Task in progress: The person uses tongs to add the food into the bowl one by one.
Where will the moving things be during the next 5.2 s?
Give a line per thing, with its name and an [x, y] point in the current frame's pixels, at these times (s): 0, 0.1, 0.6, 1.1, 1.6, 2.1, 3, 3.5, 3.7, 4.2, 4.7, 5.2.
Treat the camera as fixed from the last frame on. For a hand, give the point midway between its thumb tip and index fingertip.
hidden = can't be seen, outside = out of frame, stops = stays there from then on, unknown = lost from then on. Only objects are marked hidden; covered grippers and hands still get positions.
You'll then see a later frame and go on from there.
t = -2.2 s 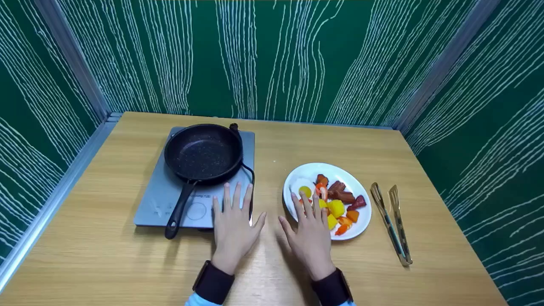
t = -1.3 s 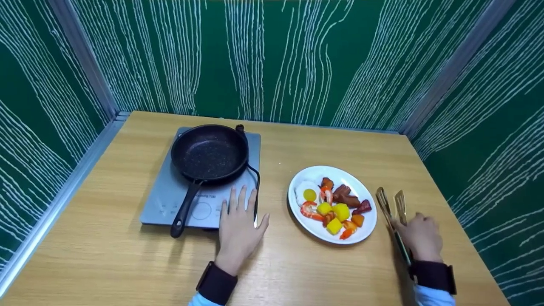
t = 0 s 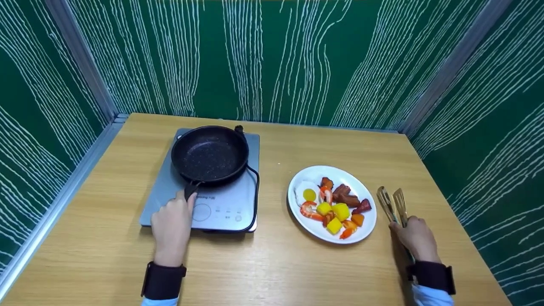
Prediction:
metal tongs: [397, 218] [398, 218] [372, 204] [343, 206] [344, 206] [347, 203] [347, 196] [311, 171] [286, 159] [229, 163] [227, 167] [226, 169]
red and white shrimp: [326, 195] [326, 195] [326, 195] [326, 195] [326, 195] [322, 193] [319, 184] [282, 157] [257, 146] [202, 157] [200, 167] [200, 167]
right hand: [412, 222] [415, 221] [388, 210] [361, 212] [363, 212] [363, 210] [360, 203] [324, 177] [298, 164] [245, 168] stops

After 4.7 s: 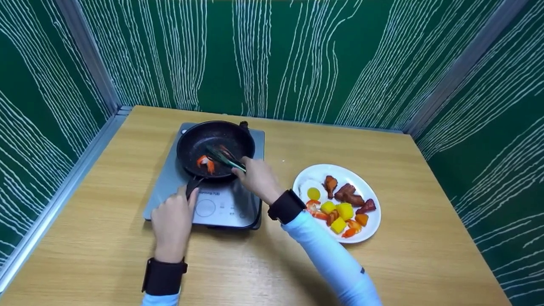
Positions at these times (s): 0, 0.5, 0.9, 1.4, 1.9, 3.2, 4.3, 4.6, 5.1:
metal tongs: [233, 163] [232, 165] [236, 169] [270, 179] [330, 185] [348, 195] [349, 192] [349, 185] [319, 163]
chicken drumstick: [331, 184] [331, 184] [331, 184] [331, 184] [331, 184] [331, 184] [334, 182] [332, 173] [301, 150]
right hand: [247, 165] [249, 167] [252, 174] [287, 187] [347, 195] [364, 202] [366, 201] [365, 193] [333, 171]

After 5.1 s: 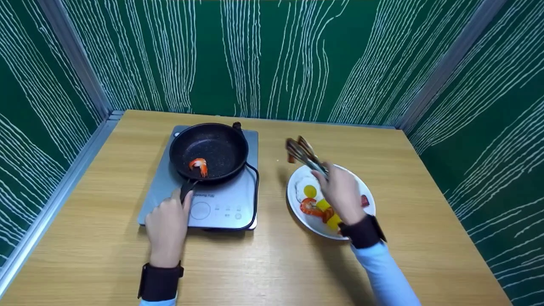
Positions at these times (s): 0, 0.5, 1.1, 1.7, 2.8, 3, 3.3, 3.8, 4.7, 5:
metal tongs: [313, 162] [255, 147] [234, 163] [233, 167] [233, 168] [233, 168] [232, 168] [238, 169] [305, 192] [324, 202]
chicken drumstick: [293, 150] [236, 139] [213, 163] stops
right hand: [327, 168] [271, 154] [250, 171] [250, 173] [252, 173] [252, 174] [253, 175] [257, 175] [322, 201] [341, 209]

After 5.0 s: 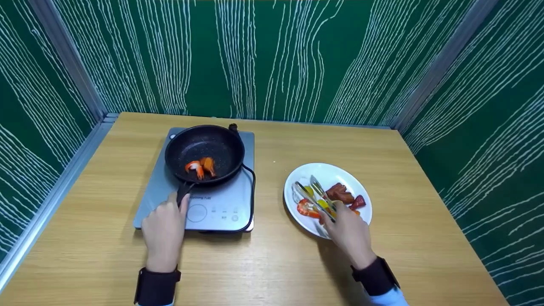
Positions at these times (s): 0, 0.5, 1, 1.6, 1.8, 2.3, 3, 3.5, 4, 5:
metal tongs: [320, 202] [322, 204] [323, 205] [325, 205] [325, 202] [314, 183] [260, 153] [240, 152] [234, 153] [233, 156]
fried egg: [306, 190] [306, 190] [306, 190] [305, 190] [305, 185] [292, 168] [237, 143] [221, 145] [220, 149] [216, 153]
right hand: [337, 210] [341, 215] [342, 216] [344, 215] [344, 213] [332, 195] [281, 163] [259, 160] [253, 159] [252, 162]

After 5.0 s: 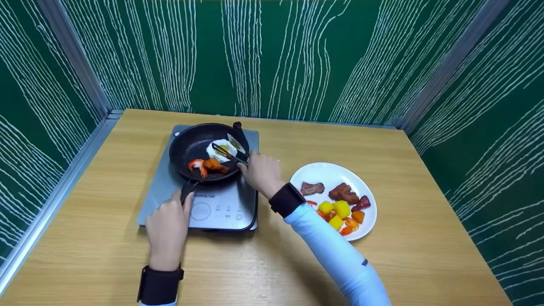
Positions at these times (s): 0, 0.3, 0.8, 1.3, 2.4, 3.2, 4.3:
metal tongs: [237, 155] [238, 156] [245, 161] [291, 177] [341, 186] [343, 188] [325, 174]
bacon strip: [312, 188] [312, 188] [312, 188] hidden [310, 184] [313, 176] [295, 157]
right hand: [256, 161] [258, 162] [266, 171] [311, 191] [362, 190] [362, 195] [342, 185]

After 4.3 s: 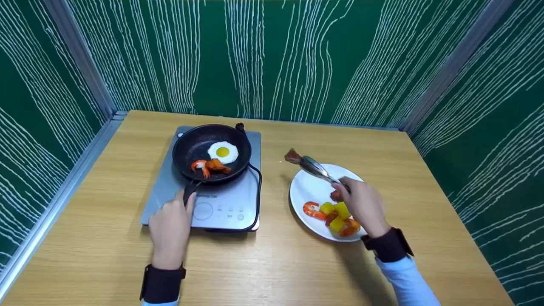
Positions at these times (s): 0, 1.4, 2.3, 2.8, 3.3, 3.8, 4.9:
metal tongs: [326, 175] [248, 153] [246, 156] [258, 170] [312, 190] [341, 215] [337, 210]
bacon strip: [297, 158] [226, 146] stops
yellow food chunk: [326, 208] [326, 208] [326, 208] [326, 208] [326, 208] [326, 208] [316, 199]
right hand: [344, 186] [269, 158] [264, 162] [278, 177] [330, 202] [363, 226] [355, 222]

